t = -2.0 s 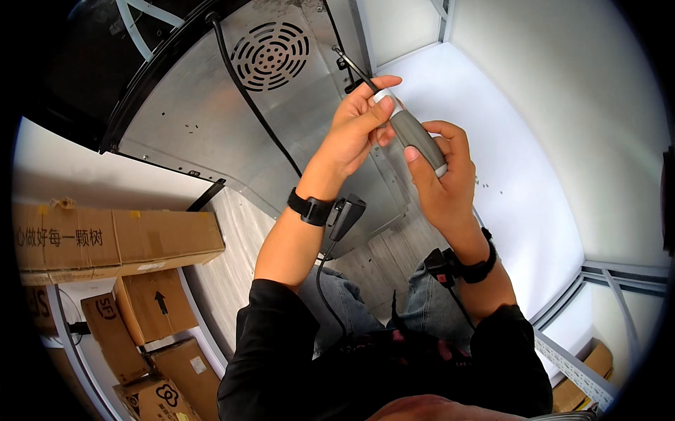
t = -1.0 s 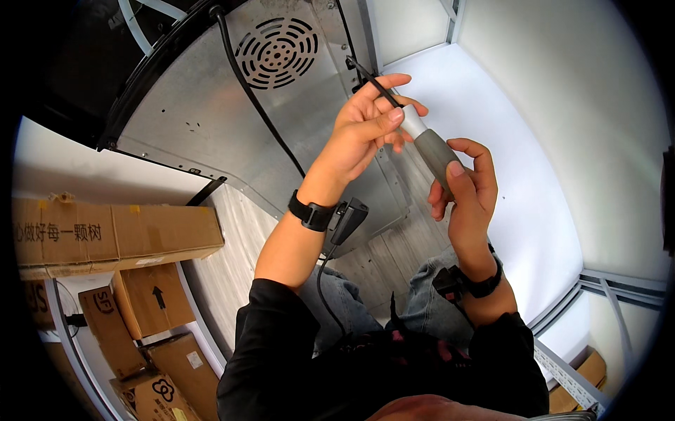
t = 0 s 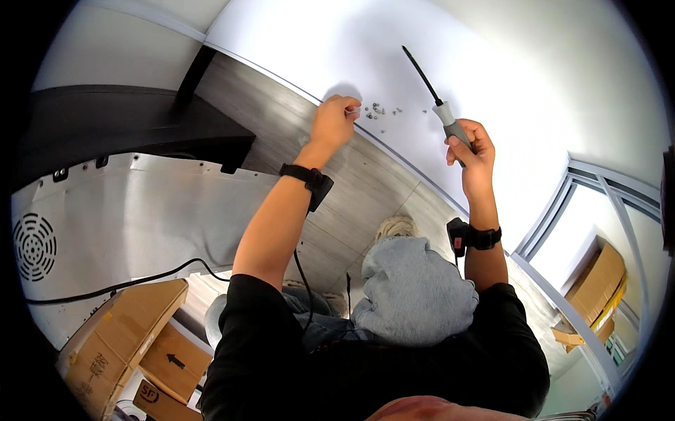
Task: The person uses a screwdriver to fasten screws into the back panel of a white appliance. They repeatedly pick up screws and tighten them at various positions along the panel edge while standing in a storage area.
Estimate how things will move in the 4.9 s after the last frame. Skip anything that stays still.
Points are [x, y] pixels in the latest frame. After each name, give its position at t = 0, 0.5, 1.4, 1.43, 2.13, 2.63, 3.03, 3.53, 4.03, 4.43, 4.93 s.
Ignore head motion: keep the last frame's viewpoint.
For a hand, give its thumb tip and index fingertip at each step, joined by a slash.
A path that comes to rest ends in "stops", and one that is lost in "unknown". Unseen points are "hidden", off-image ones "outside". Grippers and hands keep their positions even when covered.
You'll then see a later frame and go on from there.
grey-handled screwdriver: [443, 112] [444, 122] [314, 149] [315, 149] [191, 200] [118, 330] [136, 345] [134, 346] [129, 349] stops
small metal screw: hidden [366, 108] [250, 161] [250, 162] [167, 202] [108, 259] [106, 254] [103, 251] [91, 288] [87, 315] [86, 322]
left hand: [356, 113]/[359, 105] [364, 108]/[364, 105] [231, 164]/[240, 161] [231, 166]/[239, 163] [130, 241]/[140, 228] [95, 307]/[96, 299] [95, 296]/[95, 290] [94, 293]/[94, 289] [94, 303]/[93, 299] [94, 302]/[95, 299] [96, 305]/[100, 306]
right hand: [450, 137]/[453, 126] [450, 146]/[453, 133] [345, 156]/[328, 137] [344, 156]/[327, 137] [250, 178]/[231, 143] [146, 355]/[121, 352] [169, 371]/[150, 374] [164, 374]/[147, 377] [161, 378]/[143, 380] [164, 377]/[146, 380] [161, 384]/[148, 385]

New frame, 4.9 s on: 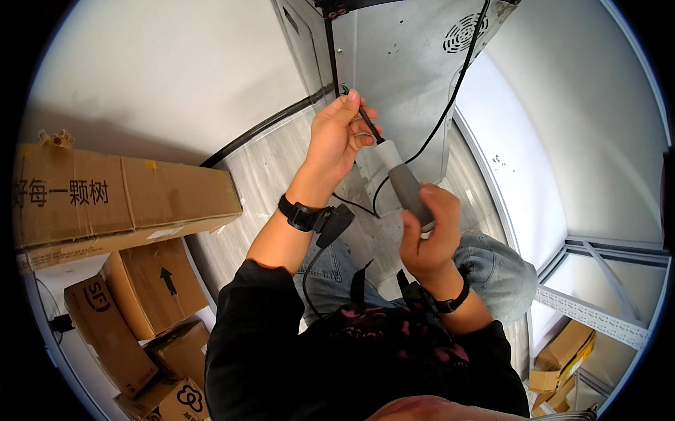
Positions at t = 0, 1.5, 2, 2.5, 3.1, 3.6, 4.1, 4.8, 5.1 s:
grey-handled screwdriver: [387, 154] [383, 158] [410, 166] [525, 157] [523, 178] [512, 184] [509, 186] [494, 165] [485, 155]
small metal screw: hidden hidden hidden hidden hidden [486, 162] [491, 160] [467, 138] [452, 136]
left hand: [351, 97]/[363, 102] [358, 109]/[368, 104] [383, 123]/[387, 119] [499, 138]/[498, 137] [484, 162]/[484, 156] [483, 163]/[485, 158] [490, 160]/[490, 159] [462, 137]/[467, 138] [447, 135]/[452, 135]
right hand: [402, 209]/[425, 186] [389, 210]/[408, 181] [428, 208]/[433, 183] [538, 179]/[539, 169] [526, 189]/[524, 186] [515, 195]/[514, 191] [512, 198]/[512, 193] [502, 176]/[502, 165] [496, 164]/[495, 153]

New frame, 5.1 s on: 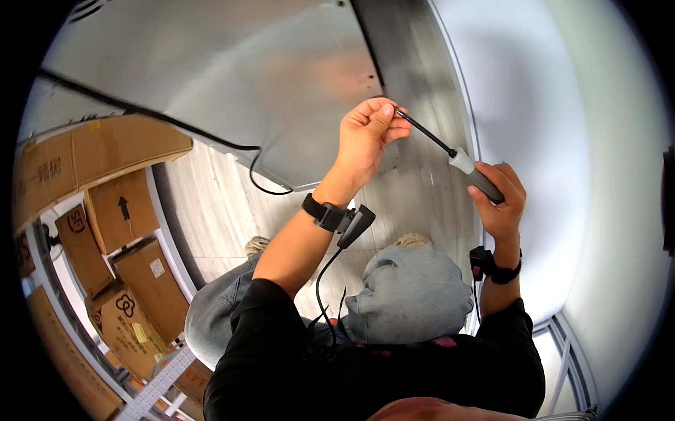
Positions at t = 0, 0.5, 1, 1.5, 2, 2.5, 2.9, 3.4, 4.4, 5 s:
grey-handled screwdriver: [460, 160] [461, 104] [408, 88] [389, 80] [383, 75] [372, 68] [367, 72] [381, 66] [371, 58] [379, 58]
small metal screw: [395, 108] [343, 15] outside outside outside outside outside outside stops
left hand: [385, 103]/[396, 106] [329, 10]/[353, 17] outside outside outside outside outside outside outside outside
right hand: [476, 185]/[482, 166] [497, 181]/[515, 136] [407, 216]/[453, 180] [390, 185]/[425, 150] [384, 183]/[419, 146] [366, 184]/[406, 146] [364, 177]/[420, 133] [394, 177]/[441, 147] [368, 186]/[434, 147] [394, 169]/[444, 145]

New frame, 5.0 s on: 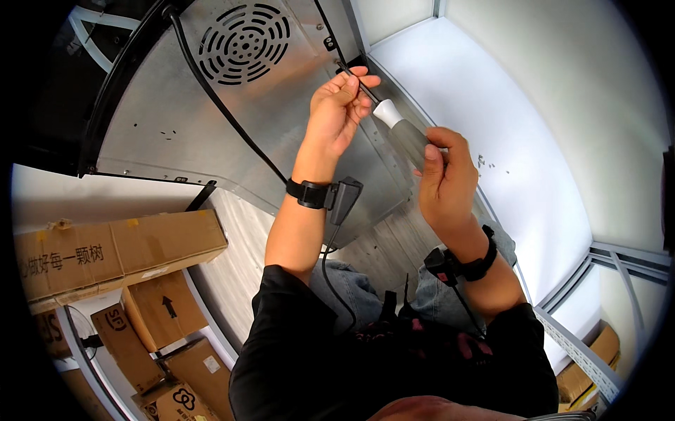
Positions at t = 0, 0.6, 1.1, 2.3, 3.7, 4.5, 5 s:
grey-handled screwdriver: [387, 113] [380, 118] [381, 115] [379, 115] [521, 163] [513, 189] [487, 170]
small metal screw: hidden hidden hidden hidden hidden [472, 162] [438, 142]
left hand: [354, 72]/[364, 71] [347, 73]/[358, 72] [349, 72]/[361, 72] [347, 69]/[358, 73] [466, 164]/[468, 159] [469, 161]/[470, 161] [430, 139]/[438, 142]
right hand: [413, 155]/[428, 135] [397, 165]/[417, 133] [401, 160]/[423, 133] [398, 158]/[418, 130] [528, 183]/[527, 177] [517, 207]/[518, 200] [504, 188]/[501, 171]

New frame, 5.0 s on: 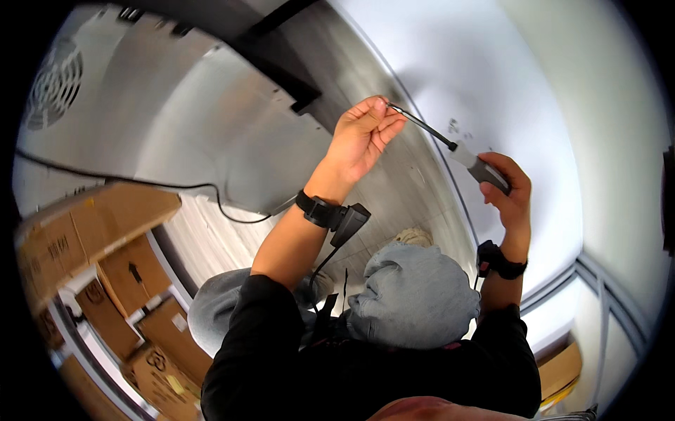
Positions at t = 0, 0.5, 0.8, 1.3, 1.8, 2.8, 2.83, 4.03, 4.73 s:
grey-handled screwdriver: [461, 154] [386, 130] [196, 224] [144, 234] [145, 234] [140, 235] [138, 235] stops
small metal screw: [387, 103] [252, 138] [139, 195] [115, 178] [116, 164] [89, 205] [88, 208] [91, 203] [88, 210]
left hand: [376, 99]/[388, 104] [234, 132]/[252, 136] [130, 195]/[139, 193] [114, 181]/[119, 175] [116, 170]/[121, 163] [119, 172]/[126, 166] [119, 171]/[127, 165] [119, 181]/[126, 175] [116, 181]/[120, 176]
right hand: [481, 185]/[483, 159] [439, 163]/[425, 114] [248, 285]/[205, 225] [170, 284]/[151, 269] [163, 276]/[149, 270] [155, 284]/[135, 270] [155, 287]/[132, 274] [156, 288]/[146, 266] [148, 281]/[140, 264]

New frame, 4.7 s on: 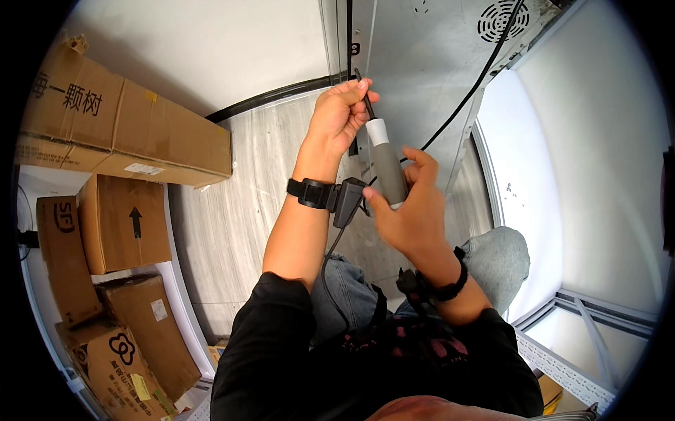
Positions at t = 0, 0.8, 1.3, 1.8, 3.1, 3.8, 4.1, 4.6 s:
grey-handled screwdriver: [377, 133] [380, 128] [385, 129] [488, 130] [513, 215] [493, 184] [490, 173] [518, 154]
small metal screw: hidden hidden hidden hidden [491, 185] [468, 152] [460, 142] [477, 115]
left hand: [362, 81]/[369, 83] [358, 76]/[366, 80] [356, 80]/[368, 70] [431, 84]/[441, 82] [489, 186]/[489, 185] [463, 149]/[467, 150] [455, 139]/[460, 140] [472, 113]/[477, 113]
right hand: [374, 183]/[406, 156] [396, 167]/[395, 155] [418, 162]/[397, 161] [523, 167]/[515, 147] [515, 226]/[517, 221] [502, 196]/[501, 187] [501, 185]/[499, 175] [530, 165]/[528, 155]

